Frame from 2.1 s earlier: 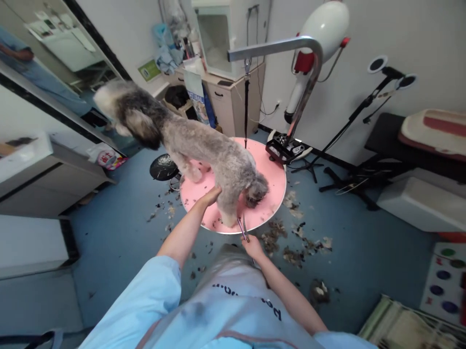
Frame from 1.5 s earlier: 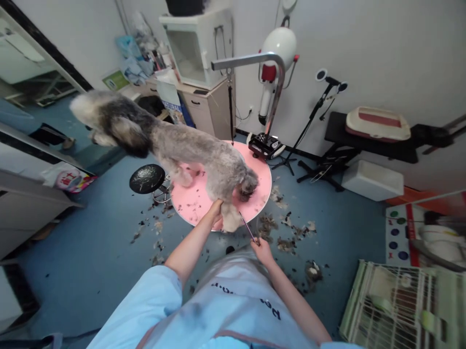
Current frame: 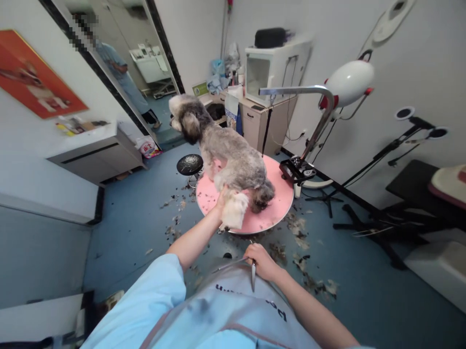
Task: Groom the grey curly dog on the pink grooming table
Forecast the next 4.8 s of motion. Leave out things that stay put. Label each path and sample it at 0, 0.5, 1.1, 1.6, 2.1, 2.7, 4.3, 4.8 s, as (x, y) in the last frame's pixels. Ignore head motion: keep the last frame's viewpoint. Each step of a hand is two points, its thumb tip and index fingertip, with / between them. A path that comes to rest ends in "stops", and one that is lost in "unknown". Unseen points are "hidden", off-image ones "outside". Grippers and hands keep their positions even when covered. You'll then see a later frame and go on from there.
grey curly dog: (229, 151) (233, 152) (234, 156) (239, 158) (240, 158) (238, 156) hidden hidden
curved steel grooming scissors: (253, 271) (261, 255) (259, 242) (242, 239) (242, 233) (250, 223) hidden hidden
purple grooming comb: hidden (253, 245) (263, 221) stops
right hand: (247, 255)/(245, 260) (257, 252)/(253, 254) (260, 229)/(257, 234) (238, 249)/(238, 242) (246, 238)/(244, 227) (259, 225)/(255, 226) unknown

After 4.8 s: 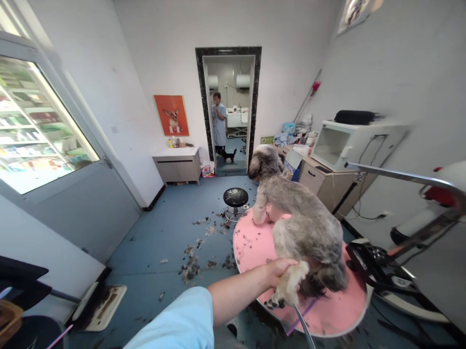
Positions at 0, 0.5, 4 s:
curved steel grooming scissors: hidden outside (357, 304)
purple grooming comb: (299, 316) (299, 316) (322, 269)

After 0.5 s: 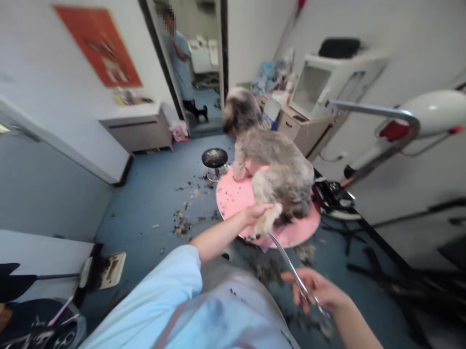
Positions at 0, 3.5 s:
curved steel grooming scissors: (294, 272) (317, 227)
purple grooming comb: (275, 238) (294, 209)
left hand: (273, 210)/(278, 216) (301, 226)/(298, 219)
right hand: (312, 307)/(285, 281) (311, 224)/(307, 227)

